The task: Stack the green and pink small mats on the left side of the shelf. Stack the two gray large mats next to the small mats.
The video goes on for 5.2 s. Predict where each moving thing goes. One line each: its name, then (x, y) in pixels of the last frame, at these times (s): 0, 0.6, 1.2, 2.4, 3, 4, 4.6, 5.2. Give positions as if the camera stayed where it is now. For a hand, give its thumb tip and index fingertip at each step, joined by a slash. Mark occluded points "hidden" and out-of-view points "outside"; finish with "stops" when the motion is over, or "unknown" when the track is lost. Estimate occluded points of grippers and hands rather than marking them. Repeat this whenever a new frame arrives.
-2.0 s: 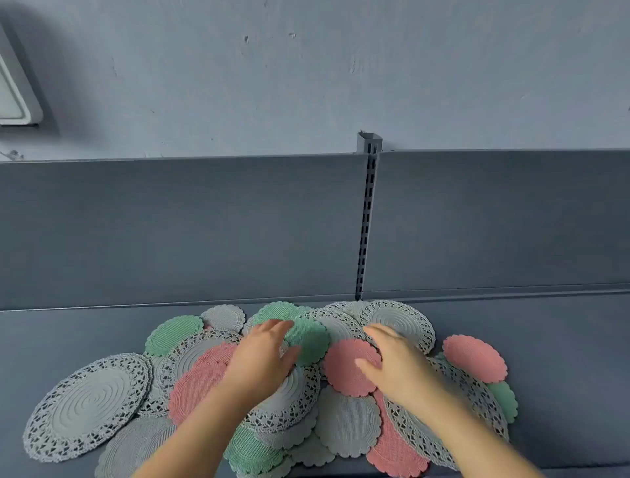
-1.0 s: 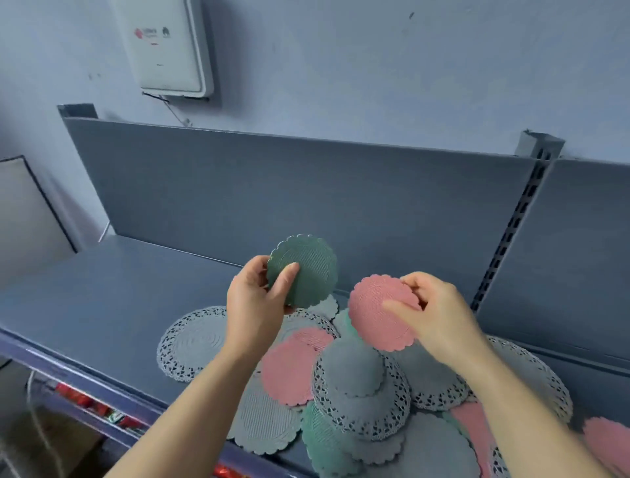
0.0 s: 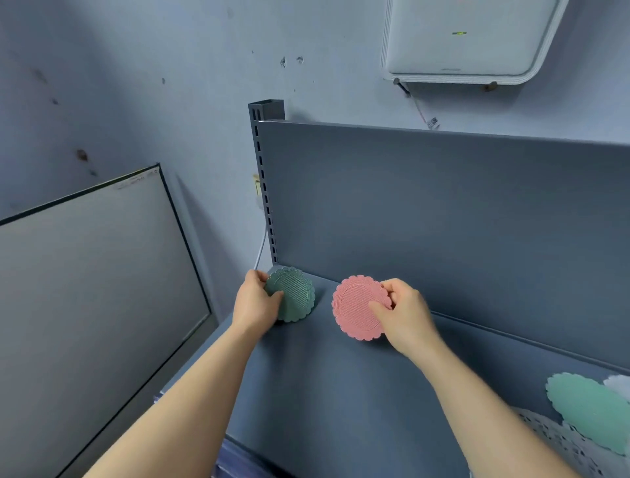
small pink scalloped mat: (362, 307) (339, 304) stops
large gray lace-edged mat: hidden hidden hidden hidden hidden outside outside (252, 360)
large gray lace-edged mat: outside outside outside outside outside outside outside (324, 330)
left hand: (279, 291)/(269, 283) (280, 279)/(276, 270) (398, 383)/(402, 364) outside outside outside (296, 477)/(283, 454) (229, 347)/(224, 331)
right hand: (377, 302)/(374, 295) (355, 299)/(360, 289) (483, 407)/(498, 381) unknown

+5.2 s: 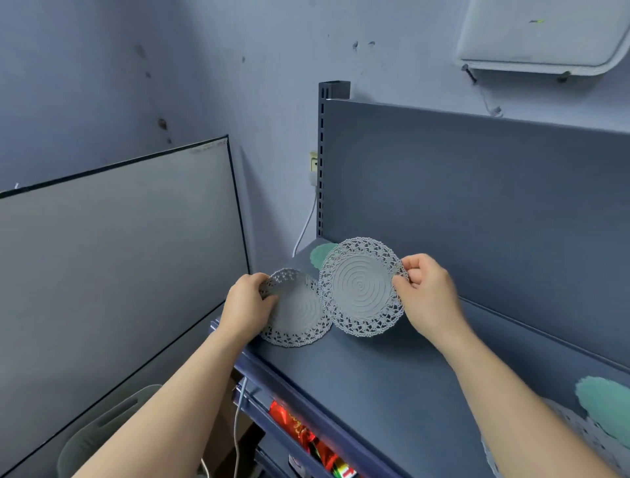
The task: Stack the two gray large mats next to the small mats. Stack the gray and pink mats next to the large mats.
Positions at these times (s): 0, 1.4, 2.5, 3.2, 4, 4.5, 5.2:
large gray lace-edged mat: (294, 307) (280, 309) hidden hidden hidden hidden hidden
large gray lace-edged mat: (363, 287) (291, 307) (291, 307) (291, 307) (291, 307) (291, 307) hidden
large gray lace-edged mat: outside outside outside outside outside (437, 445) (306, 300)
small pink scalloped mat: hidden hidden hidden outside outside (550, 460) (380, 284)
left hand: (275, 295)/(271, 282) (413, 385)/(413, 366) outside outside outside (400, 436)/(395, 421) (286, 278)/(290, 259)
right hand: (398, 277)/(395, 271) (486, 418)/(505, 403) unknown

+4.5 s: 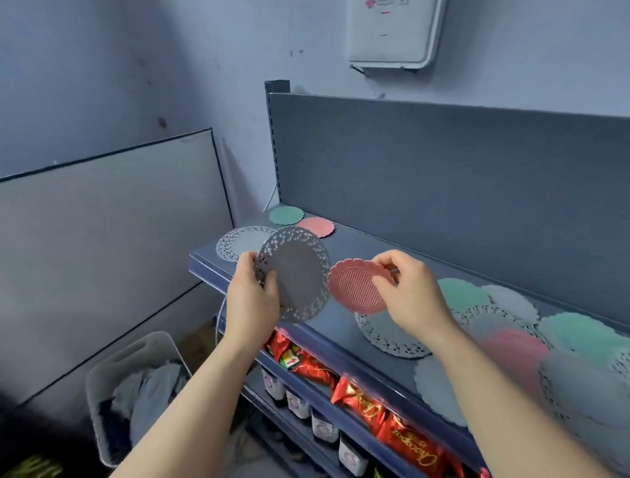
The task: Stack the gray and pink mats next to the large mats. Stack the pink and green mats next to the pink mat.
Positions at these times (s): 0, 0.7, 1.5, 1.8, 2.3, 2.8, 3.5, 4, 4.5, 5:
large gray lace-edged mat: (292, 274) (257, 237) (258, 245) (250, 242) stops
small pink scalloped mat: (360, 286) (313, 227) stops
small pink scalloped mat: outside outside outside outside outside outside outside outside (598, 427) (282, 309)
small green scalloped mat: outside outside outside outside outside outside outside outside outside (384, 308)
left hand: (271, 268)/(269, 261) (242, 221)/(247, 210) (249, 229)/(253, 224) (284, 238)/(290, 235) (459, 373)/(467, 367) outside outside outside (594, 413)/(577, 399) (270, 305)/(266, 292)
right hand: (375, 272)/(368, 269) (326, 219)/(321, 211) (315, 224)/(320, 218) (325, 239)/(336, 237) (547, 425)/(574, 410) outside outside outside outside (395, 298)/(394, 289)

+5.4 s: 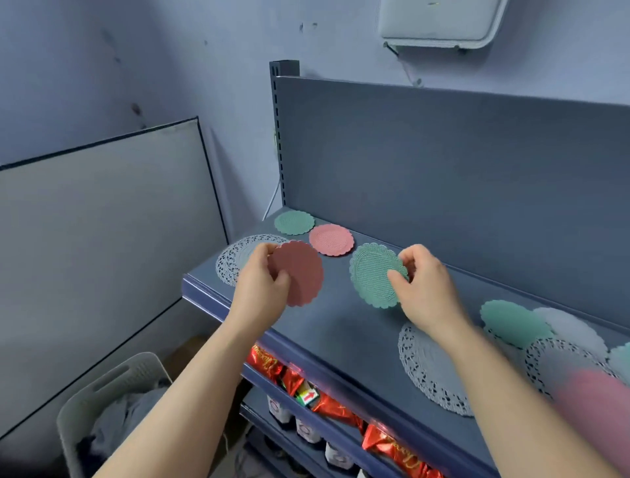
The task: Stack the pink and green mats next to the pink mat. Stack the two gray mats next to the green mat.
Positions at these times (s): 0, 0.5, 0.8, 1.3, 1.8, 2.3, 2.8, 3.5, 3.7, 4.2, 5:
small pink scalloped mat: (296, 273) (329, 236) stops
small green scalloped mat: (379, 275) (370, 219) (347, 213) (294, 225) stops
large gray lace-edged mat: outside outside outside outside outside outside outside outside outside outside (422, 312)
small gray scalloped mat: outside outside outside outside outside outside outside outside outside outside (519, 308)
left hand: (280, 269)/(285, 249) (314, 227)/(319, 216) (315, 224)/(311, 210) (274, 213)/(275, 208) (299, 227)/(298, 224) (482, 368)/(482, 358) outside outside outside outside (418, 304)/(402, 296)
right hand: (394, 268)/(397, 266) (383, 215)/(385, 212) (357, 209)/(358, 207) (299, 219)/(311, 214) (323, 222)/(331, 218) (536, 392)/(549, 379) outside outside outside outside (552, 305)/(541, 289)

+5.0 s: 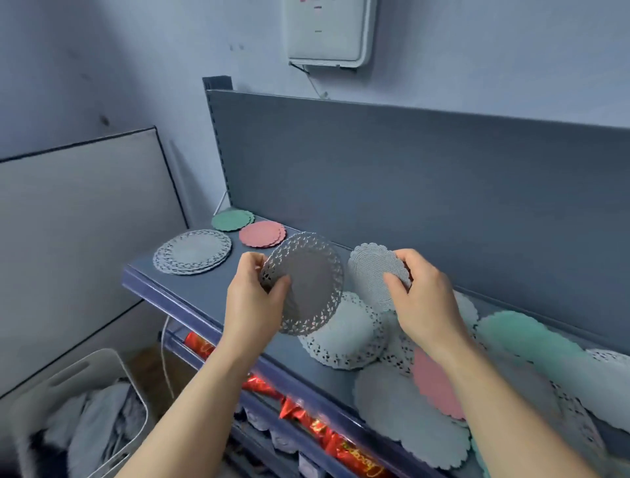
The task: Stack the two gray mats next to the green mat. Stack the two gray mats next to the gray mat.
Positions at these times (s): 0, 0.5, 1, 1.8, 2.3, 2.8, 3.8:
large gray lace-edged mat: (301, 283) (183, 251) (194, 250) (180, 249) stops
small gray scalloped mat: (379, 277) (257, 247) (250, 260) (236, 268) (236, 268) hidden hidden
small gray scalloped mat: hidden hidden hidden hidden hidden (618, 400) (594, 364)
left hand: (287, 273)/(273, 266) (171, 241)/(161, 235) (179, 240)/(177, 232) (208, 253)/(212, 243) (309, 336)/(322, 326) (563, 439)/(569, 416) (586, 371)/(572, 340)
right hand: (393, 271)/(388, 259) (267, 241)/(267, 229) (260, 249)/(260, 236) (242, 255)/(257, 250) (347, 353)/(374, 333) outside outside

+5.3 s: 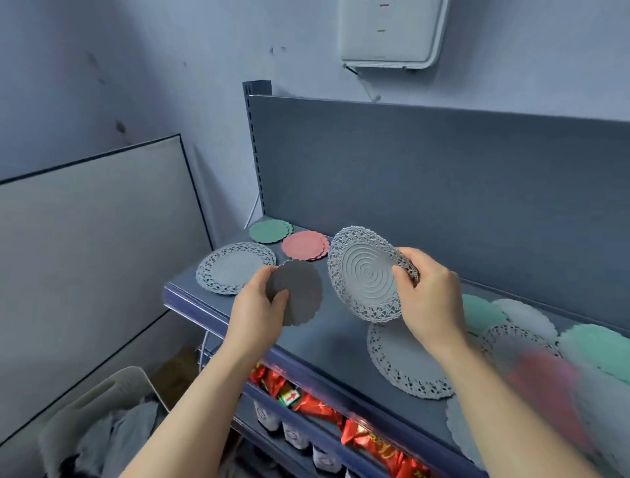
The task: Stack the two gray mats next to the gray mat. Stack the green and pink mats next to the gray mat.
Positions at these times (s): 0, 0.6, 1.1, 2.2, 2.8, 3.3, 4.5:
large gray lace-edged mat: (371, 274) (325, 234) (246, 254) (239, 264) stops
small green scalloped mat: hidden hidden hidden outside outside outside (571, 369)
left hand: (284, 286)/(281, 267) (284, 277)/(276, 258) (222, 246)/(216, 235) (391, 339)/(393, 325) outside outside (577, 382)/(568, 365)
right hand: (399, 266)/(392, 249) (348, 229)/(343, 222) (263, 253)/(276, 233) (443, 355)/(466, 343) outside outside outside

